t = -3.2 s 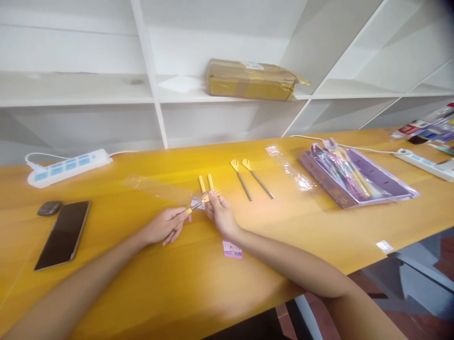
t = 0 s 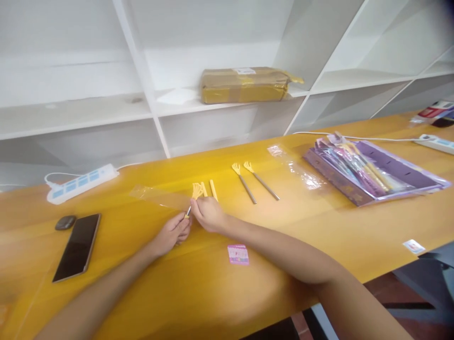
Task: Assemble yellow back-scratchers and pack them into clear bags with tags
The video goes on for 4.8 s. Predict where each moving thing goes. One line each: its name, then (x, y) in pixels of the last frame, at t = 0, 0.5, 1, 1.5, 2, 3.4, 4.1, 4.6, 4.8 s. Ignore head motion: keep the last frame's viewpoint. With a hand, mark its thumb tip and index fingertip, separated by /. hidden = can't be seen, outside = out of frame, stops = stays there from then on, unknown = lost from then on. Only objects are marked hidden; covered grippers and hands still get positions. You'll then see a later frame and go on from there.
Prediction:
yellow telescopic back-scratcher with handle: (189, 210) (191, 208) (202, 192) (203, 192) (206, 194) (207, 205) (199, 206) (184, 205) (179, 205)
clear plastic bag: (161, 198) (161, 198) (161, 198) (161, 196) (164, 208) (162, 202) stops
left hand: (189, 219)/(186, 228) (187, 216)/(193, 224) (188, 240)/(194, 241) (191, 239)/(192, 240) (182, 210)/(184, 205) (178, 204)/(178, 208) (179, 205)/(178, 210) (176, 205)/(175, 214) (179, 207)/(179, 211)
right hand: (186, 203)/(196, 215) (187, 199)/(192, 211) (195, 199)/(198, 194) (195, 202)/(194, 197) (188, 200)/(189, 200) (197, 209)/(214, 217) (189, 209)/(195, 213) (196, 210)/(207, 218) (192, 214)/(204, 220)

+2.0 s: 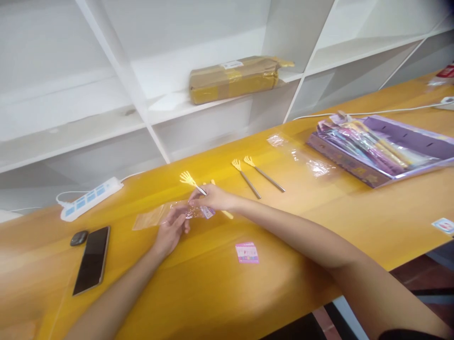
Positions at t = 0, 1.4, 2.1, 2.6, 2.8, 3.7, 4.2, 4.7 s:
yellow telescopic back-scratcher with handle: (206, 195) (207, 207) (201, 208) (186, 209) (181, 209) (163, 219) (167, 215) (162, 209)
clear plastic bag: (165, 214) (164, 208) (166, 207) (167, 209) (163, 207) (146, 220) (151, 211) (158, 205)
left hand: (184, 214)/(186, 208) (180, 209)/(181, 212) (180, 209)/(181, 214) (178, 210)/(179, 219) (181, 211)/(182, 215) (184, 216)/(187, 214) (170, 210)/(189, 217) (175, 209)/(186, 218)
right hand: (189, 204)/(191, 204) (197, 213)/(217, 218) (190, 213)/(197, 216) (197, 213)/(210, 220) (194, 217)/(207, 222) (193, 222)/(206, 225) (198, 227)/(202, 228) (188, 231)/(193, 219)

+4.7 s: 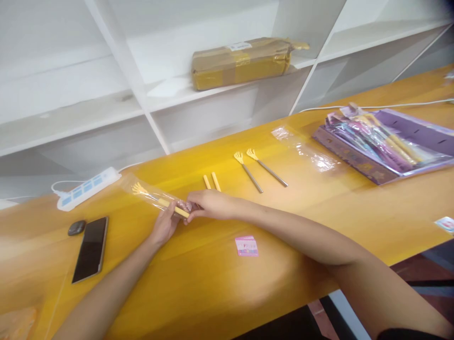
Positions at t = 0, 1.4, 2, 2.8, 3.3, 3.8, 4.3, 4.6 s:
yellow telescopic back-scratcher with handle: (161, 201) (177, 194) (181, 196) (183, 181) (182, 176) (169, 183) stops
clear plastic bag: (156, 197) (174, 187) (178, 182) (180, 167) (179, 170) (169, 184) stops
left hand: (174, 201)/(185, 210) (179, 203)/(185, 204) (183, 205)/(188, 203) (188, 207)/(190, 212) (189, 208)/(191, 212) (183, 202)/(184, 196) (185, 204)/(186, 201) (186, 206)/(187, 202)
right hand: (187, 224)/(192, 212) (189, 224)/(189, 208) (188, 227)/(186, 206) (187, 218)/(193, 202) (190, 212)/(193, 201) (198, 201)/(192, 192) (191, 212)/(190, 210) (189, 216)/(188, 209)

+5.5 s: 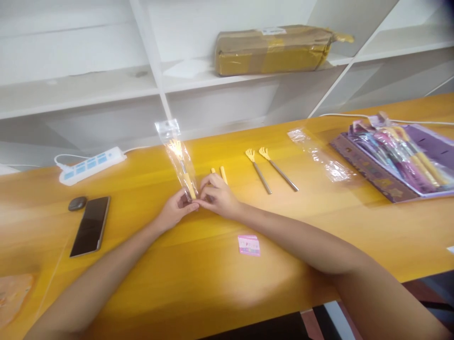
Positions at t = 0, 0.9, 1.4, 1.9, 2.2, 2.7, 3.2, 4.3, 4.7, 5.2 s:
yellow telescopic back-scratcher with handle: (184, 171) (179, 174) (177, 178) (182, 198) (182, 226) (186, 238) (191, 255) stops
clear plastic bag: (181, 163) (177, 171) (170, 169) (182, 195) (182, 221) (187, 237) (192, 255) stops
pink paper tag: (249, 246) (249, 246) (249, 246) (249, 246) (244, 244) (223, 219) (203, 195) (211, 177) (197, 193) (194, 191)
left hand: (199, 204)/(197, 197) (198, 203)/(199, 196) (198, 202)/(198, 199) (177, 185)/(182, 187) (178, 186)/(178, 186) (183, 188)/(183, 192) (192, 194)/(189, 194) (186, 191)/(186, 196) (188, 192)/(188, 197) (186, 190)/(189, 192)
right hand: (194, 201)/(204, 200) (195, 202)/(205, 203) (198, 192)/(204, 204) (192, 229)/(199, 230) (232, 259)/(240, 239) (222, 222)/(228, 220) (205, 198)/(201, 190) (216, 180)/(217, 180) (203, 195)/(205, 193) (200, 194)/(199, 187)

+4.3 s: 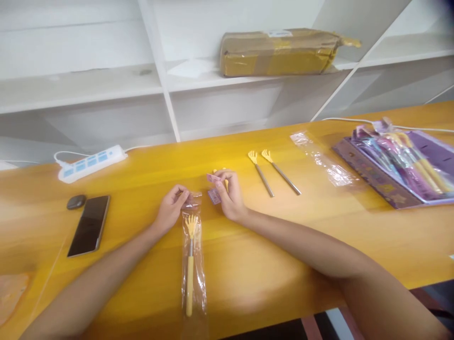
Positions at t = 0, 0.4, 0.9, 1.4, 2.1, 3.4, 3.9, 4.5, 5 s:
yellow telescopic back-scratcher with handle: (190, 262) (191, 262) (192, 259) (192, 259) (191, 259) (190, 259) (191, 259) (193, 253) (188, 256)
pink paper tag: (214, 178) (199, 194) (196, 192) (197, 193) (196, 191) (192, 202) (195, 203) (194, 196) (195, 198)
left hand: (188, 192)/(187, 197) (190, 193)/(189, 198) (188, 191)/(191, 193) (188, 190)/(188, 196) (187, 189)/(189, 194) (187, 189)/(187, 194) (189, 192)/(191, 197) (199, 201)/(202, 196) (200, 205)/(200, 205)
right hand: (219, 182)/(220, 181) (206, 196)/(208, 195) (202, 195)/(201, 188) (205, 193)/(200, 187) (204, 192)/(206, 191) (203, 205)/(193, 203) (203, 191)/(203, 193) (201, 202)/(201, 198) (201, 206)/(201, 203)

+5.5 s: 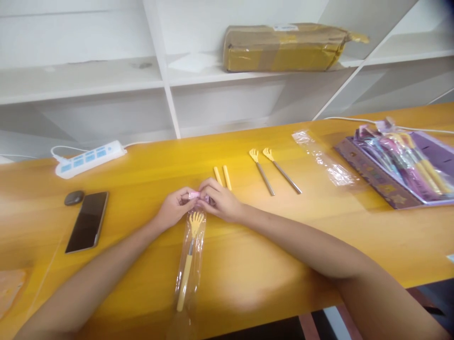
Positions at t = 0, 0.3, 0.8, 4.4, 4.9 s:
metal rod with yellow claw: (281, 170) (281, 170) (281, 170) (281, 170) (311, 154)
left hand: (200, 200)/(199, 198) (199, 198)/(198, 196) (196, 194)/(199, 194) (191, 188)/(194, 197) (191, 188)/(193, 196)
right hand: (199, 202)/(202, 199) (198, 202)/(204, 196) (201, 200)/(203, 193) (276, 162)/(288, 165) (289, 152)/(291, 154)

